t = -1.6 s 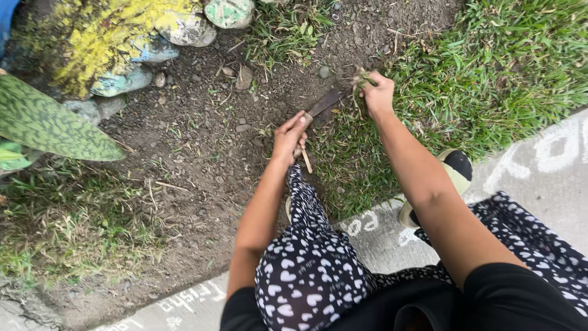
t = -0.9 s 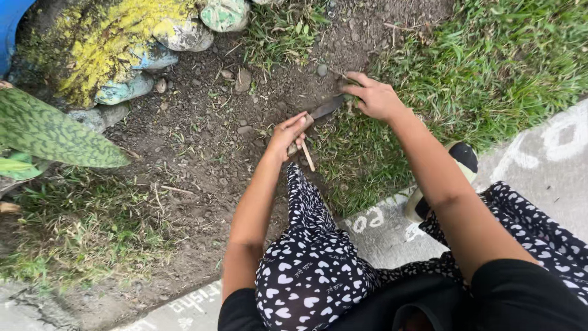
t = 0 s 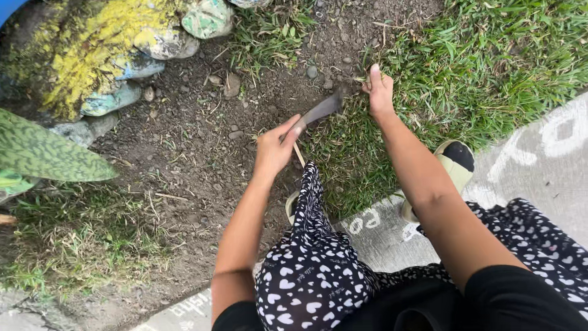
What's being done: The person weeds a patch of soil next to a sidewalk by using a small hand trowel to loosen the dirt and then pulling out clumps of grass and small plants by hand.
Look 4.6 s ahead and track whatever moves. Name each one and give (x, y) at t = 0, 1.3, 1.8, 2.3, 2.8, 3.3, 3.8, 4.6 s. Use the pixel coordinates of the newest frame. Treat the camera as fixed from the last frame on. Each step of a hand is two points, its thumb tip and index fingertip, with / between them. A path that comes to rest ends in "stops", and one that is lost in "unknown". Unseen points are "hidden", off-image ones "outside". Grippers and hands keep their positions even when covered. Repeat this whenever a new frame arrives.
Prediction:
small metal trowel blade with wooden handle: (311, 116) (316, 102) (300, 112) (304, 111) (318, 109) (314, 107) (326, 100) (317, 115)
large clump of grass with roots: (369, 85) (371, 85) (373, 82) (372, 87) (400, 77) (366, 93) (366, 87) (320, 41)
left hand: (297, 130)/(296, 116) (301, 107)/(302, 99) (282, 134)/(280, 121) (284, 130)/(282, 117) (299, 119)/(300, 109) (301, 107)/(305, 101) (307, 114)/(308, 105) (311, 129)/(308, 114)
right hand: (376, 66)/(374, 85) (350, 96)/(375, 79) (357, 86)/(368, 85) (357, 94)/(370, 94) (385, 78)/(381, 79) (352, 100)/(367, 96) (362, 98)/(367, 95) (321, 65)/(334, 21)

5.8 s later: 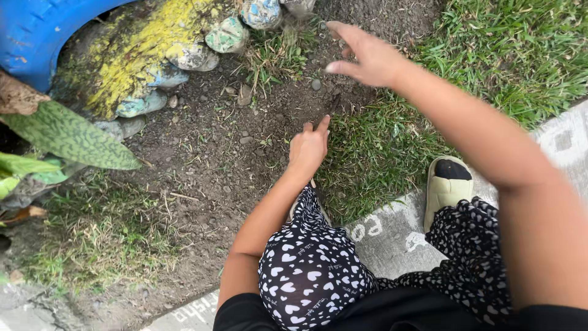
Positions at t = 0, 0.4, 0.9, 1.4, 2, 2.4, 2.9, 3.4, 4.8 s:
small metal trowel blade with wooden handle: (329, 110) (323, 120) (320, 138) (306, 151) (338, 140) (320, 149) (328, 159) (330, 155) (309, 193)
grass tuft with soil: hidden hidden hidden hidden hidden hidden (336, 106) (340, 107) (347, 111)
left hand: (326, 133)/(326, 117) (317, 132)/(319, 115) (324, 159)/(314, 148) (318, 182)/(304, 175) (340, 169)/(330, 156) (331, 172)/(322, 160) (326, 171)/(321, 164) (325, 165)/(322, 160) (305, 220)/(296, 210)
right hand: (333, 68)/(334, 26) (422, 91)/(414, 72) (351, 124)/(343, 108) (347, 122)/(326, 119) (357, 138)/(364, 127) (358, 134)/(368, 123) (339, 114)/(331, 102) (338, 107)/(337, 106) (360, 105)/(360, 110)

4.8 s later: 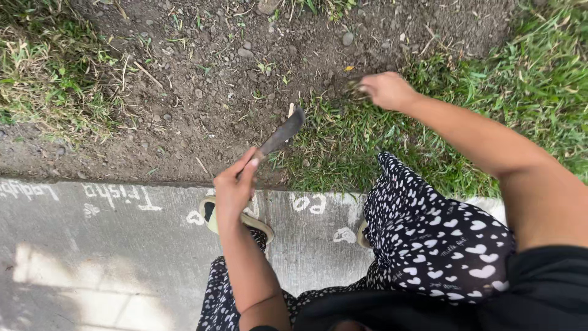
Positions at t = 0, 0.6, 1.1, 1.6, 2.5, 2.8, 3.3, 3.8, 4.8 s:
small metal trowel blade with wooden handle: (275, 142) (320, 128) (324, 119) (329, 125) (305, 95) (304, 90) (302, 85) (286, 103) (277, 133)
grass tuft with soil: (356, 89) (349, 101) (357, 94) (357, 94) (350, 93) (355, 93) (372, 111) hidden hidden
left hand: (255, 163)/(253, 150) (309, 134)/(310, 126) (310, 120)/(311, 112) (317, 126)/(320, 120) (305, 108)/(297, 97) (304, 100)/(296, 94) (297, 101)/(292, 92) (276, 113)/(274, 101) (271, 137)/(269, 126)
right hand: (371, 91)/(368, 96) (355, 100)/(355, 85) (359, 94)/(367, 93) (357, 92)/(367, 91) (345, 99)/(361, 86) (357, 101)/(358, 94) (377, 126)/(376, 120) (340, 48)/(354, 40) (329, 118)/(333, 103)

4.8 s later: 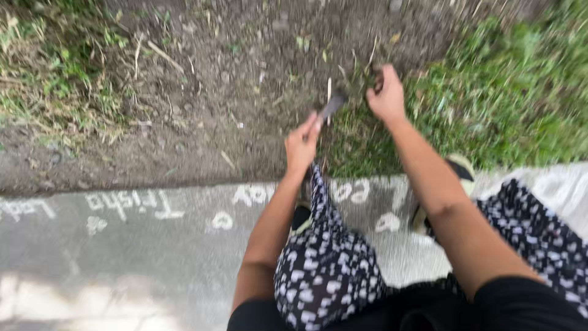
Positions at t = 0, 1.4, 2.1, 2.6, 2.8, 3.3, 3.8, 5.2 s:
small metal trowel blade with wooden handle: (326, 111) (336, 109) (297, 107) (299, 112) (296, 112) (296, 110) (295, 113) (288, 154)
small weed tuft with roots: (376, 81) (374, 79) (344, 86) (377, 22) hidden hidden hidden hidden
left hand: (320, 117)/(315, 105) (321, 127)/(317, 115) (297, 134)/(293, 117) (295, 131)/(291, 116) (293, 130)/(290, 114) (292, 130)/(289, 114) (293, 135)/(289, 118) (271, 175)/(270, 164)
right hand: (369, 94)/(375, 77) (379, 81)/(379, 76) (343, 95)/(342, 90) (367, 27)/(369, 17) (349, 84)/(357, 66) (357, 84)/(359, 70) (367, 108)/(363, 97) (346, 105)/(348, 101)

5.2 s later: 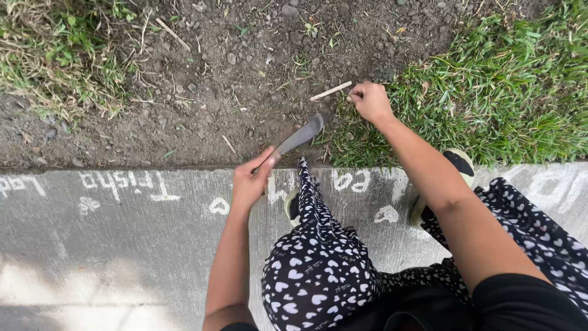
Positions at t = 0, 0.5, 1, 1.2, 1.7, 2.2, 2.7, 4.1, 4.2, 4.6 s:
small metal trowel blade with wooden handle: (291, 143) (308, 125) (292, 140) (315, 132) (293, 145) (315, 132) (317, 131) (311, 129) (311, 128) (304, 123)
small grass tuft: (355, 96) (340, 106) (412, 93) (366, 103) (361, 107) (364, 110) (366, 111) hidden hidden hidden
left hand: (273, 162)/(272, 152) (296, 133)/(297, 124) (278, 154)/(276, 142) (305, 138)/(305, 130) (281, 157)/(278, 145) (299, 147)/(298, 138) (303, 131)/(307, 127) (305, 143)/(300, 129) (304, 141)/(300, 128) (289, 145)/(284, 130)
right hand: (350, 99)/(352, 95) (342, 103)/(342, 94) (404, 91)/(411, 93) (359, 105)/(372, 102) (355, 107)/(362, 102) (362, 105)/(364, 106) (363, 106)/(365, 106) unknown

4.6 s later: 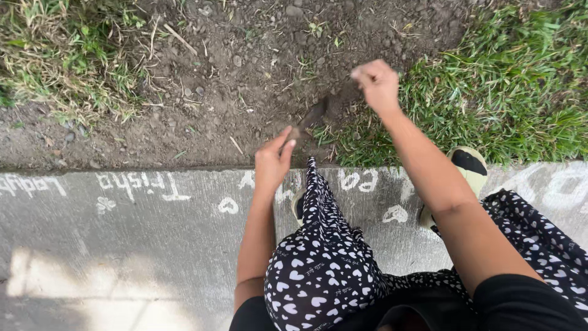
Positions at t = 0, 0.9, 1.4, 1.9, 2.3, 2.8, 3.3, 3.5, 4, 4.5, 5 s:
small metal trowel blade with wooden handle: (307, 120) (318, 122) (327, 115) (319, 132) (331, 111) (339, 102) (325, 118) (316, 119) (331, 124) (334, 121) (349, 114)
handful of grass and weeds: hidden (378, 96) (415, 93) (365, 108) (372, 101) (382, 98) (365, 112) (377, 115) (372, 95) (376, 99) (409, 72)
left hand: (292, 143)/(288, 128) (307, 133)/(305, 120) (314, 119)/(312, 109) (301, 145)/(299, 131) (314, 116)/(315, 109) (323, 116)/(323, 105) (310, 131)/(309, 118) (299, 136)/(300, 121) (319, 133)/(318, 122) (316, 126)/(317, 117) (328, 122)/(332, 117)
right hand: (355, 75)/(355, 78) (369, 102)/(374, 100) (405, 89)/(405, 91) (363, 106)/(372, 111) (370, 101)/(374, 109) (382, 101)/(390, 105) (360, 116)/(366, 119) (381, 113)/(379, 121) (374, 108)/(369, 101) (384, 100)/(383, 100) (405, 85)/(406, 84)

